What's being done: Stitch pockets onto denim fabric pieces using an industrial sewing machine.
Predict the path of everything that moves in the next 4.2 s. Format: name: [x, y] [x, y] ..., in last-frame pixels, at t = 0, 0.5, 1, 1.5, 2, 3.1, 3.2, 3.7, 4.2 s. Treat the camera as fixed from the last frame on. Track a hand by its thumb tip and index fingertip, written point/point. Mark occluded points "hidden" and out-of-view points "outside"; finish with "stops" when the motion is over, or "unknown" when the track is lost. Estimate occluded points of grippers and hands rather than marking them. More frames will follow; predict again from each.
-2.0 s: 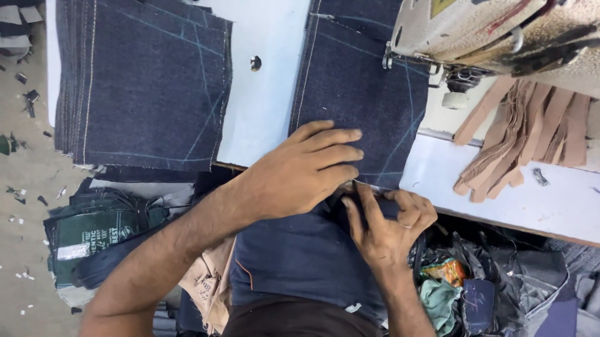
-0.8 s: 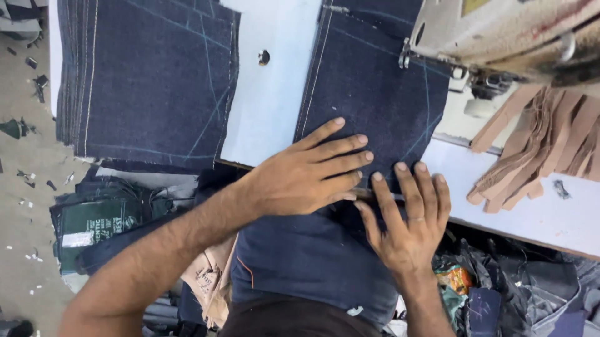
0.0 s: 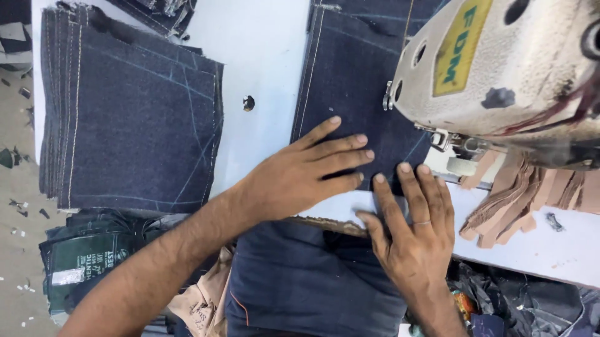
denim pocket piece: [364, 95] [375, 50] [399, 12] [372, 18] stops
left hand: [341, 190]/[358, 179] [356, 138]/[368, 131] [373, 100]/[385, 88] [348, 189]/[364, 174] [348, 201]/[360, 187] stops
right hand: [362, 210]/[378, 180] [374, 166]/[396, 134] [383, 136]/[402, 121] [464, 193]/[490, 186] [564, 167]/[572, 170] [552, 154]/[560, 170] [550, 152]/[559, 171] [551, 154]/[559, 164] outside

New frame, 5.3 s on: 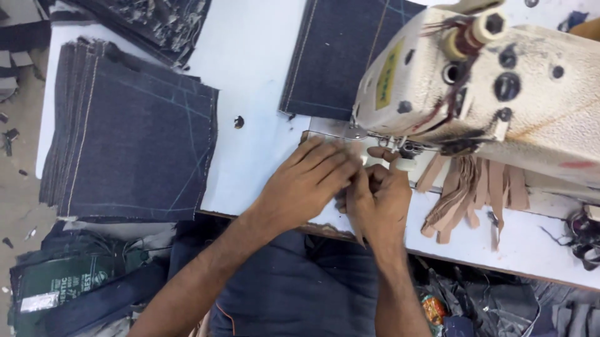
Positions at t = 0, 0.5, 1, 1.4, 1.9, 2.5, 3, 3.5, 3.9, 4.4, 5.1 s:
denim pocket piece: [141, 140] [141, 140] [141, 140] [145, 151] [140, 162] [302, 203] [329, 214] [332, 197] [330, 193] [329, 192] [326, 184]
tan fabric strip: [356, 201] [343, 183] [325, 197] [323, 194] [329, 174] [341, 141] [345, 140] hidden hidden hidden hidden
left hand: [342, 179]/[354, 160] [330, 168]/[348, 144] [193, 135]/[175, 108] [84, 141]/[54, 119] [103, 163]/[86, 150] [294, 162]/[298, 131] [318, 163]/[322, 157] [333, 141]/[344, 133] [337, 138]/[345, 132] [339, 141]/[352, 134] [335, 168]/[344, 143]
right hand: [359, 166]/[370, 150] [353, 223]/[367, 210] [326, 193]/[332, 164] [316, 196]/[329, 164] [315, 193]/[327, 165] [325, 202]/[335, 170] [328, 204]/[334, 170] [345, 208]/[356, 175] [341, 211]/[354, 175] [340, 213]/[351, 178] [367, 210]/[369, 180]

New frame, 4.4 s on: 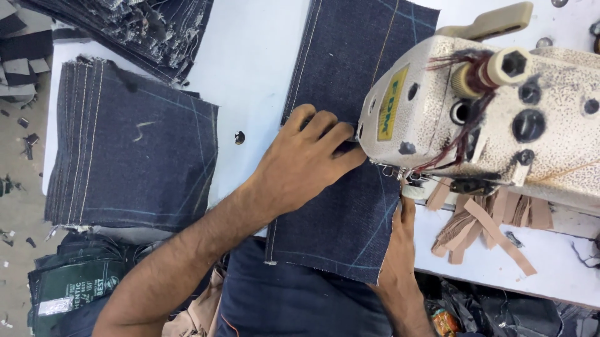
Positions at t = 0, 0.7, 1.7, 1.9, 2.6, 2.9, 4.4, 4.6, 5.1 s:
denim pocket piece: [333, 206] [330, 197] [331, 187] [330, 180] [328, 167] [329, 167] [327, 171] [325, 171] [324, 165]
left hand: [344, 158]/[358, 151] [339, 185]/[349, 160] [340, 182]/[345, 151] [340, 176]/[346, 147] [313, 256]/[329, 217] [310, 258]/[324, 227] [311, 246]/[313, 236] [304, 245]/[310, 234] [307, 242]/[317, 231]
right hand: [343, 230]/[356, 194] [371, 230]/[374, 199] [347, 186]/[355, 157] [347, 183]/[356, 152] [354, 233]/[355, 215] [349, 239]/[349, 234] [321, 255]/[328, 246] [321, 259]/[329, 250] [321, 258]/[332, 236]

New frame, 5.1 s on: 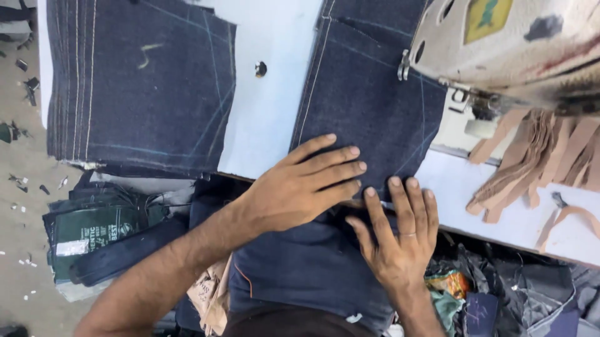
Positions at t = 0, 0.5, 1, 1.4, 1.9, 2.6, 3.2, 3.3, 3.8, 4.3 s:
denim pocket piece: [370, 108] [377, 79] [386, 42] outside [393, 9] outside stops
tan fabric strip: [567, 212] [567, 212] [567, 212] [567, 212] [567, 212] [508, 214] [455, 216] [458, 191] [446, 194] [465, 195]
left hand: [341, 198]/[353, 187] [351, 179]/[367, 160] [369, 123]/[385, 110] [387, 90]/[397, 76] [377, 82]/[393, 62] [449, 306]/[473, 232] [384, 183]/[389, 175] [403, 150]/[406, 134] [410, 136]/[417, 122] [417, 149]/[431, 122]
right hand: [353, 217]/[369, 193] [360, 200]/[382, 167] [379, 155]/[402, 123] [390, 124]/[419, 88] [433, 165]/[473, 146] [419, 276]/[415, 259] [424, 237]/[418, 221] [418, 218]/[421, 197] outside outside

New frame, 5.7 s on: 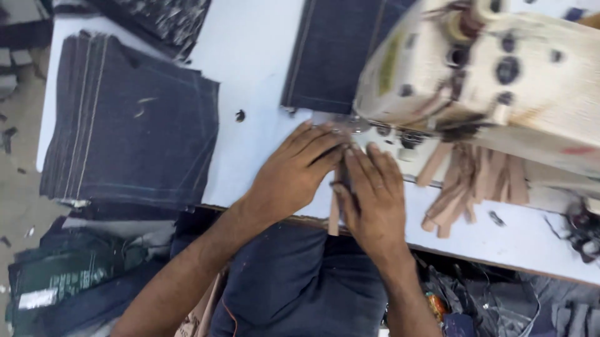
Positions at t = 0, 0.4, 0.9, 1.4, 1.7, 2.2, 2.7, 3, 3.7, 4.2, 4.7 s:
denim pocket piece with yellow mark: [148, 129] [148, 129] [166, 130] [166, 174] [300, 197] [312, 194] [327, 205] [329, 195] [329, 195] [331, 193] [329, 185]
tan fabric strip: [336, 197] [324, 190] [321, 193] [326, 185] [337, 165] [354, 132] [353, 133] hidden hidden hidden hidden
left hand: [325, 165]/[338, 147] [114, 116]/[64, 82] [113, 125]/[81, 102] [46, 193]/[11, 158] [253, 183]/[248, 164] [316, 151]/[321, 116] [336, 166]/[341, 149] [338, 138]/[352, 132] [341, 134]/[349, 130] [342, 129]/[348, 123] [342, 145]/[349, 133]
right hand: [336, 183]/[347, 152] [330, 189]/[330, 164] [323, 197]/[336, 166] [330, 191]/[339, 163] [339, 188]/[344, 156] [358, 195]/[363, 170] [329, 201]/[340, 166] [337, 207]/[352, 168] stops

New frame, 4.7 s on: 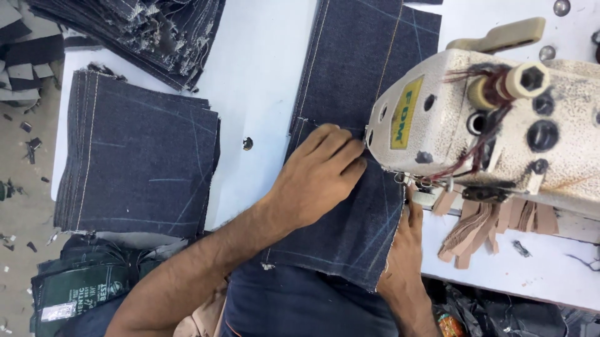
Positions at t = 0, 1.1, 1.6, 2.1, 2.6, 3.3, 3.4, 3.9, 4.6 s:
denim pocket piece with yellow mark: [337, 206] [337, 189] [337, 182] [339, 165] [330, 178] [334, 172] stops
left hand: [351, 172]/[357, 158] [355, 190]/[357, 155] [356, 181]/[361, 149] [312, 249]/[332, 223] [318, 243]/[322, 229] [315, 244]/[319, 234] [313, 247]/[318, 237] [312, 249]/[315, 240] [323, 244]/[325, 233]
right hand: [349, 231]/[365, 192] [359, 193]/[369, 163] [361, 184]/[372, 155] [362, 253]/[360, 233] [333, 272]/[346, 260] [326, 257]/[334, 246] stops

